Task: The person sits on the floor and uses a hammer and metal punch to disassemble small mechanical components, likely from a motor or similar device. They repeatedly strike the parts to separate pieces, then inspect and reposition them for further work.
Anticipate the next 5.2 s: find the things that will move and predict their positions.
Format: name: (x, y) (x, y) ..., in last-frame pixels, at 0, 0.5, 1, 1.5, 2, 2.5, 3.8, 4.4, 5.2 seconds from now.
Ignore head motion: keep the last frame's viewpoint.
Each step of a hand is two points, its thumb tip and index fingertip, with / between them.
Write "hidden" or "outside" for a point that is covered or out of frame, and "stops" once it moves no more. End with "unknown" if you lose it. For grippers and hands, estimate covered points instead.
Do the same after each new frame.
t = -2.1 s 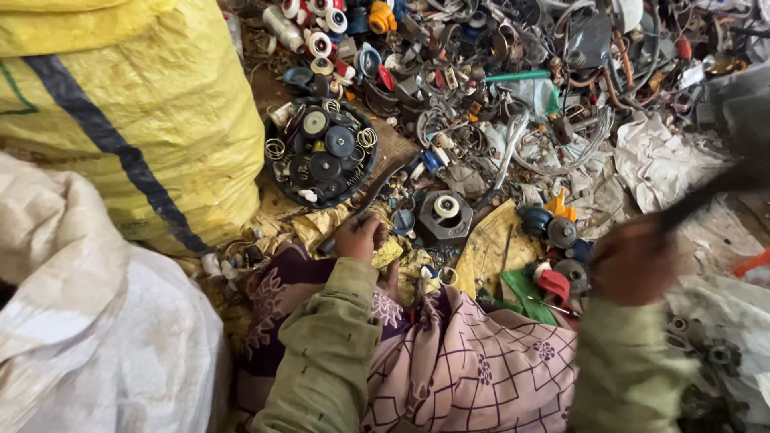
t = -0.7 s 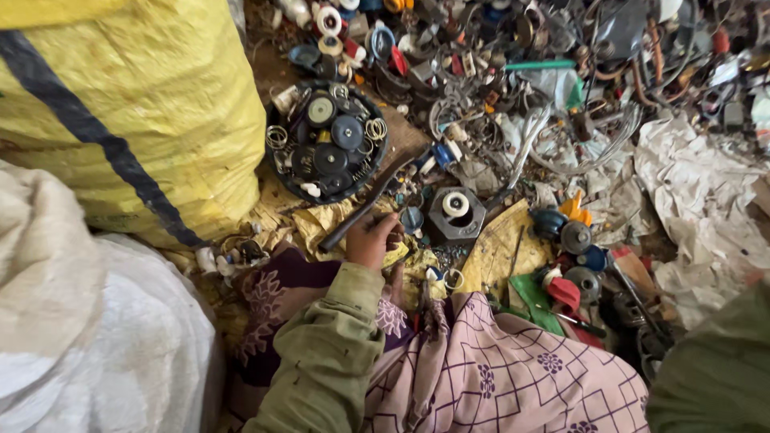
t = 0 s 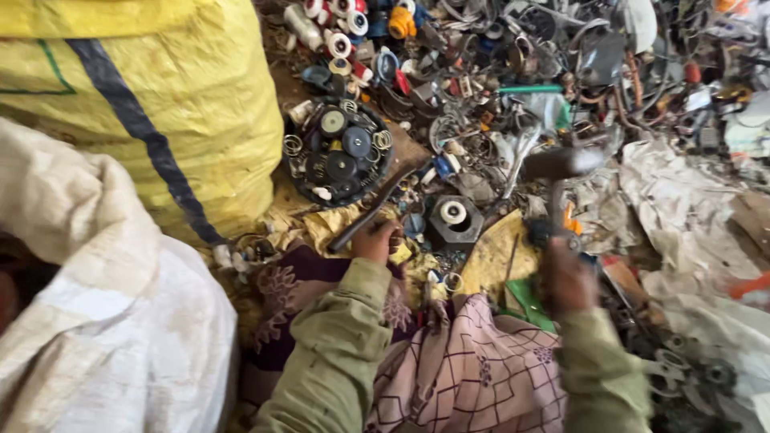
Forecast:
hammer: (557, 198) (526, 205) (500, 211) (483, 222) (469, 231) (542, 251) (490, 295) stops
short metal punch: (375, 226) (381, 222) (371, 225) (378, 222) (381, 224) (382, 227) (429, 197) (432, 210) (398, 216)
white plastic ring: (452, 213) (452, 213) (452, 213) (452, 213) (452, 213) (452, 213) (479, 203) (491, 256) hidden
left hand: (395, 217)/(397, 223) (402, 215)/(404, 216) (391, 214)/(394, 218) (400, 213)/(403, 215) (402, 214)/(402, 217) (405, 216)/(407, 220) (444, 193)/(445, 200) (445, 209)/(440, 212) (412, 218)/(409, 226)
right hand: (560, 242)/(549, 260) (721, 168)/(694, 196) (503, 235)/(502, 261) outside/(728, 255) (463, 248)/(466, 274) (538, 282)/(524, 305) (472, 216)/(479, 193) (505, 253)/(482, 248) outside

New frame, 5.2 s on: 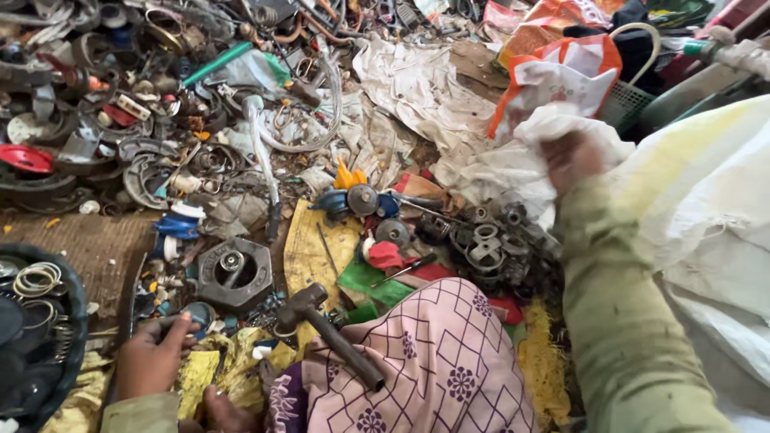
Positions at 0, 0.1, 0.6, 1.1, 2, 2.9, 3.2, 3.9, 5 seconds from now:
short metal punch: (165, 330) (165, 331) (158, 338) (174, 326) (182, 322) (199, 295) (204, 290) hidden hidden
blue and metal valve core: (232, 261) (232, 261) (232, 261) (232, 261) (232, 261) hidden hidden (275, 308) (260, 313)
small white sack: (547, 156) (547, 156) (547, 156) (537, 165) (520, 188) (403, 179) stops
left hand: (184, 318)/(192, 324) (186, 318)/(191, 325) (184, 322)/(187, 328) (195, 311)/(199, 316) (205, 314)/(193, 315) (211, 282)/(207, 292) (227, 285)/(216, 281) (281, 323)/(267, 294) (274, 323)/(254, 295)
right hand: (567, 124)/(550, 123) (580, 124)/(563, 124) (391, 182)/(401, 164) (554, 170)/(572, 156) (461, 221)/(476, 203) (227, 258)/(215, 241) (255, 250)/(249, 245) (286, 287)/(271, 295) (274, 299)/(259, 302)

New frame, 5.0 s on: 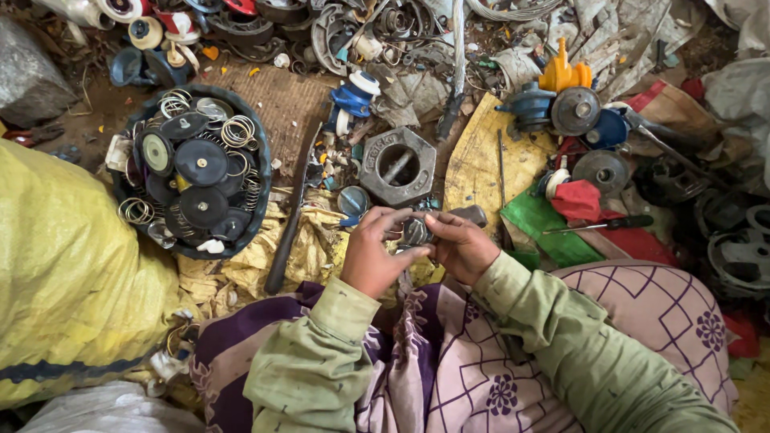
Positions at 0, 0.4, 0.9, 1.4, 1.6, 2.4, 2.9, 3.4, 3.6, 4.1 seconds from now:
blue and metal valve core: (415, 231) (391, 213) (391, 216) (406, 229) (397, 234) (388, 233) (415, 235) (412, 234) (412, 232) (409, 239)
metal coil spring: (415, 232) (392, 213) (392, 216) (410, 230) (414, 231) (433, 236) (432, 263) (432, 254) (433, 252) (434, 246)
left hand: (427, 251)/(415, 214) (383, 219)/(388, 204) (368, 220)/(382, 206) (403, 232)/(400, 217) (414, 224)/(399, 226) (373, 203)/(402, 218) (429, 252)/(412, 213) (419, 245)/(411, 218) (413, 244)/(408, 215) (402, 243)/(401, 222)
right hand: (433, 218)/(416, 215) (461, 192)/(413, 215) (467, 186)/(417, 204) (407, 256)/(408, 205) (409, 256)/(409, 222) (436, 237)/(422, 208) (437, 215)/(414, 228) (433, 218)/(415, 225) (435, 217)/(415, 222) (430, 227)/(413, 219)

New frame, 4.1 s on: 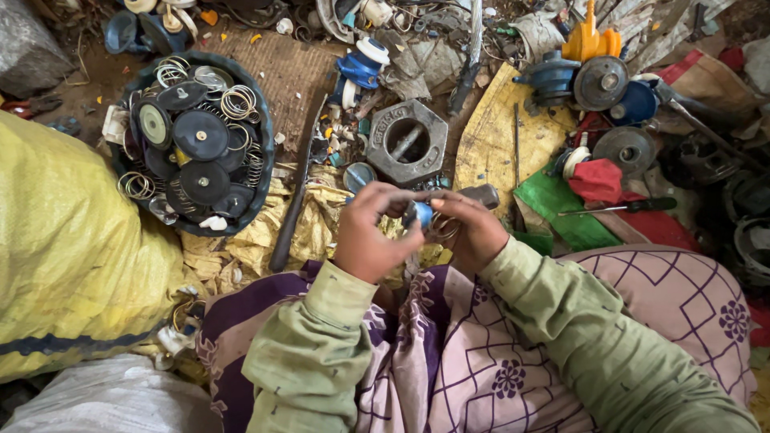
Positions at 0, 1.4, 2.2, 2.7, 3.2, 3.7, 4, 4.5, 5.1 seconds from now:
hammer: (479, 197) (479, 197) (479, 197) (479, 197) (479, 197) (479, 197) (479, 197) (479, 197) (480, 242)
short metal punch: hidden hidden (184, 178) (152, 188) hidden hidden hidden (305, 185) (338, 181)
blue and metal valve core: (417, 216) (399, 222) hidden hidden (169, 207) outside hidden hidden hidden
left hand: (411, 221)/(410, 198) (423, 221)/(415, 212) (215, 161)/(206, 159) (163, 168)/(167, 167) (143, 191)/(148, 187) outside unknown
right hand: (440, 205)/(422, 197) (451, 191)/(419, 187) (462, 176)/(435, 180) (457, 177)/(431, 183) (454, 178)/(433, 184) (452, 169)/(432, 176) (445, 172)/(427, 176) (523, 134)/(512, 128) (464, 199)/(465, 168)

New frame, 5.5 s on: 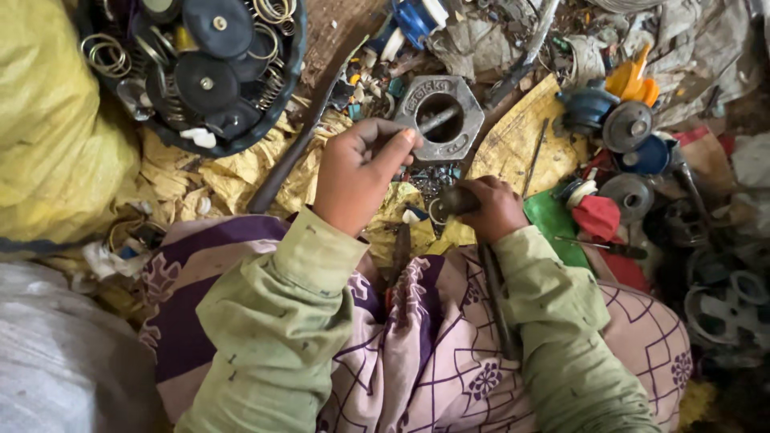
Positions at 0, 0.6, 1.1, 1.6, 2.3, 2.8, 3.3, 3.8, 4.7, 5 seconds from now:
hammer: (491, 262) (536, 268) (524, 279) (543, 215) stops
short metal punch: (373, 148) (379, 143) (391, 151) (396, 153) (403, 158) (418, 182) (406, 169) (404, 171) (404, 160) hidden
small white and blue plastic valve piece: (414, 215) (414, 215) (414, 215) (414, 215) (414, 215) (414, 215) (414, 215) (414, 215) (429, 169) (430, 157)
left hand: (409, 136)/(416, 136) (409, 136)/(415, 134) (422, 145)/(421, 149) (424, 149)/(419, 154) (431, 153)/(436, 159) (422, 147)/(439, 162) (412, 137)/(431, 146) (411, 148)/(425, 143) (426, 151)/(415, 169) (430, 160)/(436, 169)
right hand: (461, 220)/(461, 183) (522, 225)/(545, 205) (505, 201)/(509, 196) (496, 181)/(500, 178) (498, 184)/(501, 179) (541, 150)/(547, 132) (526, 164)/(533, 162) (453, 188)/(457, 179) (440, 175)/(446, 169) (442, 169)/(455, 153)

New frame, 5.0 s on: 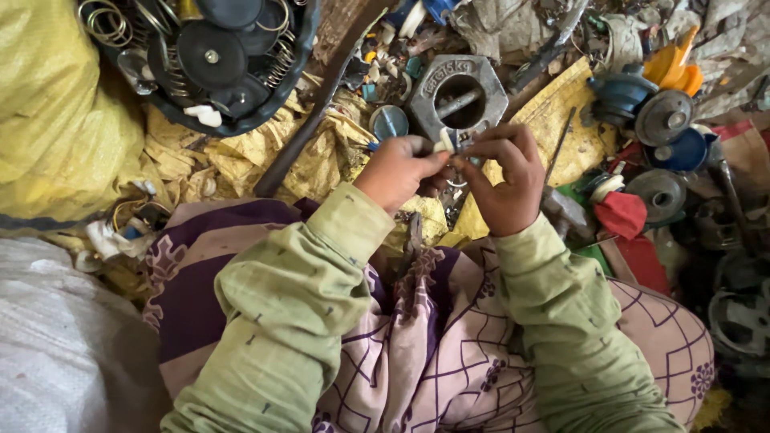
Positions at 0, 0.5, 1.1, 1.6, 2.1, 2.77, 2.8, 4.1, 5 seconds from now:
small white and blue plastic valve piece: (446, 144) (449, 157) (442, 148) (431, 131) (436, 136) (453, 157) (453, 157) (466, 118) (498, 108)
left hand: (446, 147)/(452, 158) (440, 163)/(432, 161) (433, 146)/(428, 154) (419, 134)/(411, 141) (421, 137)/(413, 144) (441, 155)/(429, 159) (440, 155)/(429, 160) (447, 137)/(432, 143) (451, 141)/(439, 147)
right hand: (459, 158)/(474, 142) (450, 176)/(459, 144) (478, 150)/(470, 128) (513, 139)/(478, 118) (533, 138)/(498, 104) (444, 177)/(452, 148) (445, 177)/(452, 145) (486, 139)/(485, 112) (497, 138)/(500, 140)

